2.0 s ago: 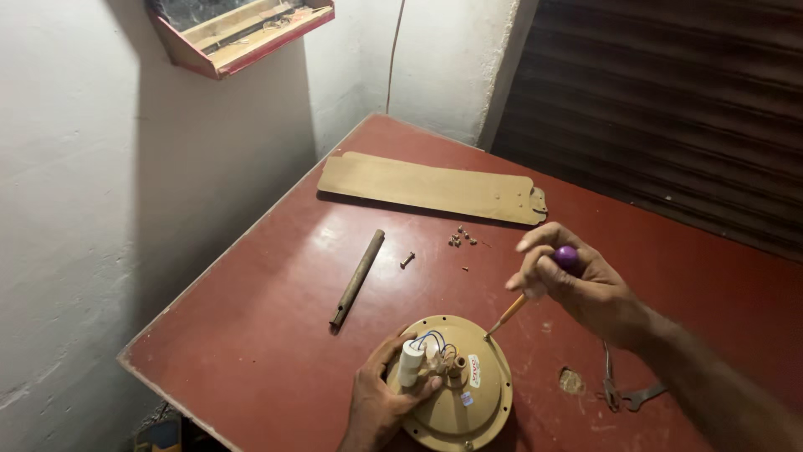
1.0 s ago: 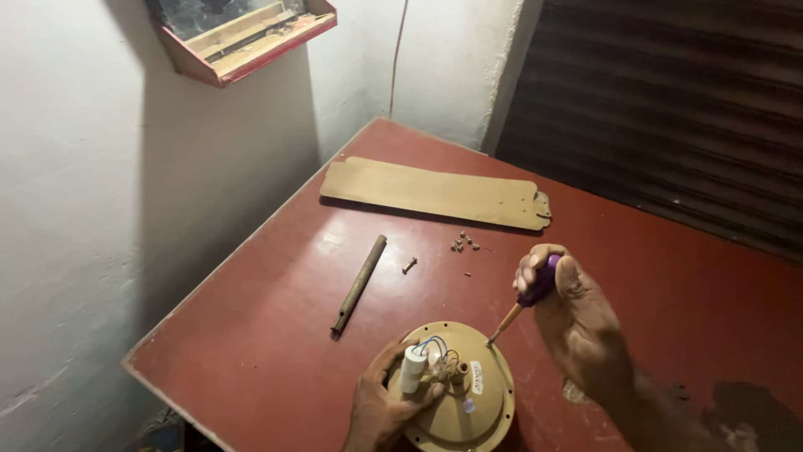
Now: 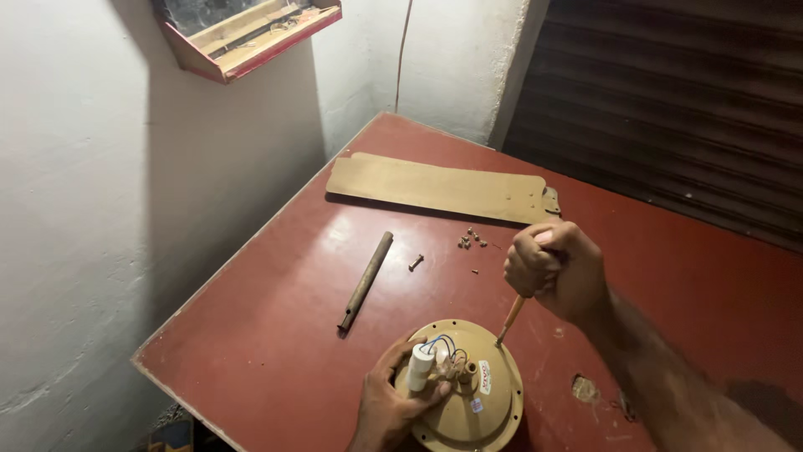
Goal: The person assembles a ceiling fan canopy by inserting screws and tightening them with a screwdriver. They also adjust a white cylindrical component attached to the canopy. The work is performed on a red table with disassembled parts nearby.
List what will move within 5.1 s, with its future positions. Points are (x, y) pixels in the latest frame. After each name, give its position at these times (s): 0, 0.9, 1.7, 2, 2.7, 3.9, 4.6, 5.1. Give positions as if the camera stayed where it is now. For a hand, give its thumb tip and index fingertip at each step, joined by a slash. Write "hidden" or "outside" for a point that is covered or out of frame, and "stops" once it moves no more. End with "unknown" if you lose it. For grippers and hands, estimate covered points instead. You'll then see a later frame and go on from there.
purple-handled screwdriver: (526, 290) (542, 290) (577, 306) (560, 296) (539, 289) (528, 299) (526, 293) (543, 290)
right hand: (545, 232)/(562, 261) (571, 269)/(540, 244) (561, 291)/(569, 294) (549, 291)/(559, 270) (570, 218)/(585, 273) (532, 239)/(522, 269) (532, 234)/(567, 276) (584, 231)/(569, 266)

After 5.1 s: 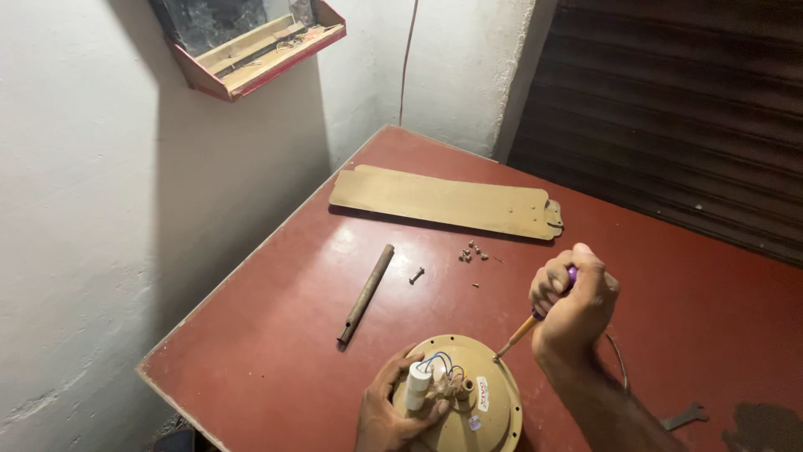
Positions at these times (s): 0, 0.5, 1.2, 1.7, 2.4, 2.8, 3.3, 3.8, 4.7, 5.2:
purple-handled screwdriver: (541, 311) (541, 321) (533, 319) (544, 323) (521, 319) (529, 321) (527, 319) (532, 319) (541, 328) (536, 324)
right hand: (581, 252)/(567, 287) (562, 280)/(553, 314) (544, 267)/(578, 305) (581, 265)/(576, 307) (524, 283)/(515, 318) (571, 261)/(565, 321) (540, 268)/(568, 307) (553, 259)/(562, 298) (582, 285)/(569, 322) (555, 282)/(570, 322)

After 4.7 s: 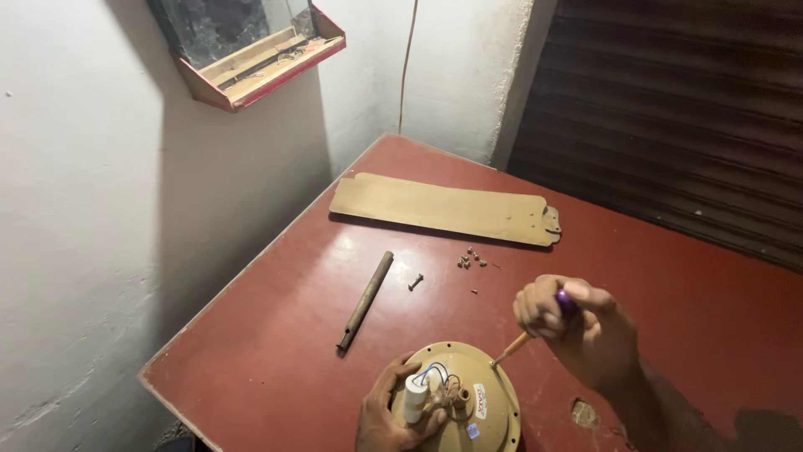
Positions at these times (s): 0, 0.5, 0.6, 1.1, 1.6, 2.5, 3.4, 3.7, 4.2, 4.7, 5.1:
purple-handled screwdriver: (536, 329) (530, 325) (531, 326) (523, 318) (526, 320) (526, 325) (531, 330) (529, 331) (519, 334) (494, 335) (499, 333)
right hand: (575, 287)/(563, 323) (547, 283)/(563, 323) (546, 273)/(570, 313) (530, 267)/(563, 305) (544, 265)/(555, 310) (543, 272)/(559, 314) (551, 281)/(575, 322) (547, 282)/(568, 325) (522, 286)/(542, 331) (476, 299)/(503, 338) (480, 295)/(500, 329)

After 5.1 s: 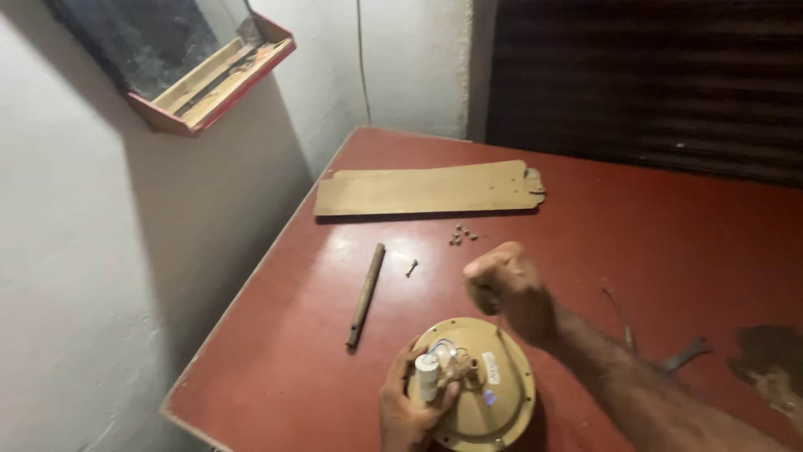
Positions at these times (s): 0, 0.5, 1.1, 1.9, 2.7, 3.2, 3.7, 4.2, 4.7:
purple-handled screwdriver: (497, 304) (524, 298) (520, 293) (518, 297) (522, 289) (505, 294) (506, 282) (513, 296) (516, 286)
left hand: (456, 387)/(425, 345) (459, 390)/(427, 350) (468, 393)/(437, 342) (460, 390)/(446, 355) stops
right hand: (471, 271)/(497, 300) (530, 254)/(561, 288) (528, 226)/(555, 277) (523, 241)/(552, 283) (535, 230)/(552, 274) (511, 251)/(523, 295) (499, 263)/(494, 289) (529, 258)/(573, 289) (535, 234)/(567, 262)

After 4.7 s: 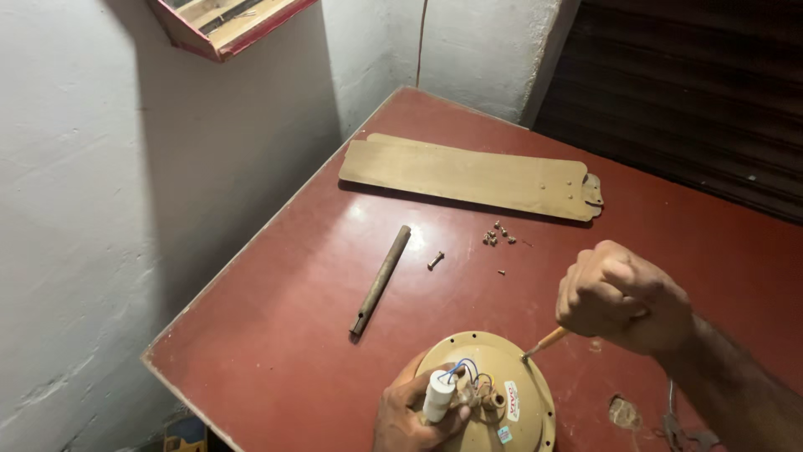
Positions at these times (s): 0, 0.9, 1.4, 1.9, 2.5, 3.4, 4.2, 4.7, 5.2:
purple-handled screwdriver: (575, 320) (582, 327) (586, 327) (586, 325) (558, 333) (649, 442) outside outside outside
left hand: (462, 412)/(458, 365) (465, 407)/(457, 360) (465, 410)/(458, 361) (462, 406)/(455, 360) (460, 405)/(454, 359) (461, 402)/(430, 340) (461, 419)/(414, 349) (457, 440)/(406, 376) (452, 444)/(418, 402)
right hand: (621, 267)/(645, 306) (616, 271)/(641, 327) (624, 269)/(641, 328) (630, 268)/(637, 328) (565, 285)/(586, 340) (619, 380)/(609, 376) (600, 418)/(593, 402) (583, 420)/(576, 403) (580, 417)/(568, 397)

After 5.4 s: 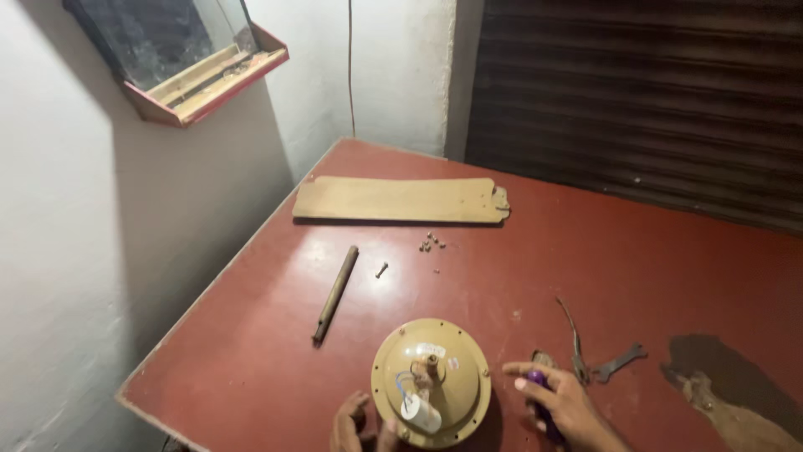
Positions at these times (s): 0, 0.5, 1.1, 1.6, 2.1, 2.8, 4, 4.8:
purple-handled screwdriver: (547, 413) (564, 423) (565, 416) (565, 419) (565, 412) (538, 306) (501, 287) (492, 290)
round tan fan canopy with white capacitor: (430, 382) (435, 387) (440, 388) (442, 393) (441, 391) (443, 389) (442, 381) (443, 381)
left hand: (396, 413)/(368, 396) (397, 339)/(403, 329) (390, 366)/(388, 350) (388, 395)/(379, 378) (408, 395)/(368, 361) (460, 437)/(399, 362) (462, 428)/(399, 355) (460, 428)/(402, 356)
right hand: (519, 383)/(513, 376) (536, 382)/(527, 376) (539, 375)/(529, 369) (539, 380)/(531, 372) (537, 368)/(527, 364) (561, 247)/(579, 286) (514, 240)/(538, 273) (494, 258)/(529, 279)

